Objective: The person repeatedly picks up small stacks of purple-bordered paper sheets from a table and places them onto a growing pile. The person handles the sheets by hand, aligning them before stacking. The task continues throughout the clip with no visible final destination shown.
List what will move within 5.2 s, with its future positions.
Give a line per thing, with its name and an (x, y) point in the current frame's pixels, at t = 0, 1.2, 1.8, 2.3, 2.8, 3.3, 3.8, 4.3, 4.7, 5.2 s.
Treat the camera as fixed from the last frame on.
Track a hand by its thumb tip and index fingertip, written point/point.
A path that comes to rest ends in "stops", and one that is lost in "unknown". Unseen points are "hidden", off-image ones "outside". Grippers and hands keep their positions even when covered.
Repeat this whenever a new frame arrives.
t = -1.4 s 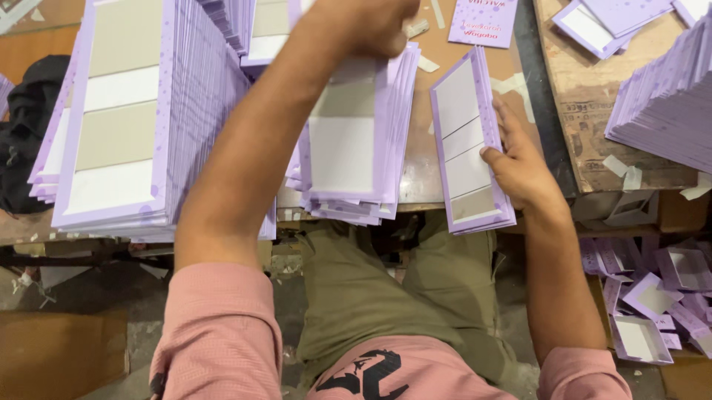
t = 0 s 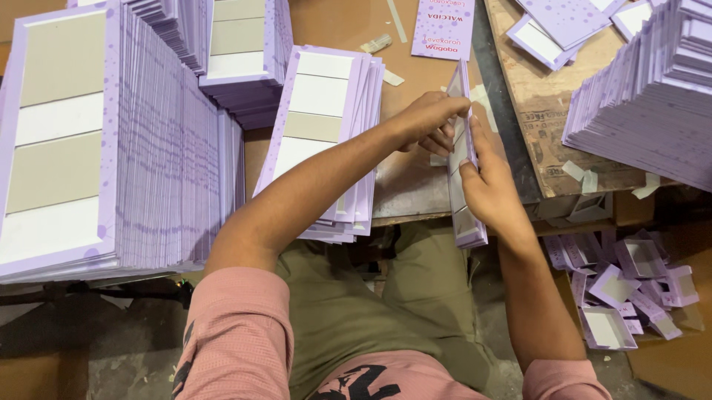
small bunch of purple-bordered sheets: (464, 156) (468, 151) (496, 185) (459, 244) (441, 277) (488, 305) (447, 289) (450, 252) (443, 189) (293, 112)
purple printed sheet with white panels: hidden hidden hidden hidden hidden hidden (481, 176) (509, 194) (490, 224) (451, 246)
left hand: (465, 110)/(461, 121) (487, 140)/(474, 112) (489, 163)/(489, 143) (485, 231)/(439, 142) (454, 266)/(403, 180) (450, 354)/(461, 287) (422, 353)/(485, 359) (433, 338)/(401, 240) (398, 295)/(340, 203) (325, 156)/(260, 102)
right hand: (468, 164)/(473, 117) (445, 190)/(471, 143) (454, 258)/(497, 161) (448, 316)/(457, 212) (455, 336)/(436, 242) (484, 306)/(441, 240) (468, 298)/(426, 235) (443, 298)/(436, 217) (480, 266)/(452, 204) (455, 282)/(430, 212)

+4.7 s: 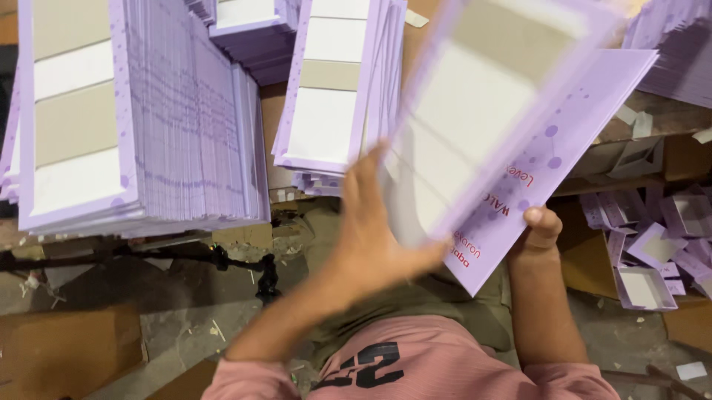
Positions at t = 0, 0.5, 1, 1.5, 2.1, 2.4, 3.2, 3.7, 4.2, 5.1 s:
small bunch of purple-bordered sheets: (489, 117) (321, 54) (340, 79) (340, 79) (340, 79) (340, 79) (340, 79) (340, 79) hidden hidden
purple printed sheet with white panels: (540, 167) (495, 193) (482, 194) (454, 215) (438, 235) (457, 234) (431, 237) (443, 244) (444, 236) (510, 243)
purple-bordered sheet with grey band: hidden hidden hidden hidden (448, 233) (467, 231) (541, 198) (420, 75) (330, 50) (309, 66)
left hand: (437, 241)/(374, 144) (355, 105)/(287, 47) (430, 165)/(391, 104) (468, 216)/(422, 134) (450, 226)/(412, 157) (459, 262)/(432, 193) (408, 248)/(413, 229) (420, 253)/(424, 232) (422, 249)/(428, 224) (471, 251)/(480, 242)
right hand: (528, 212)/(494, 149) (499, 228)/(470, 159) (494, 238)/(461, 166) (459, 270)/(448, 185) (447, 283)/(440, 207) (459, 283)/(461, 207) (568, 213)/(565, 186) (486, 65)/(478, 37) (377, 36)/(369, 28) (543, 250)/(531, 225)

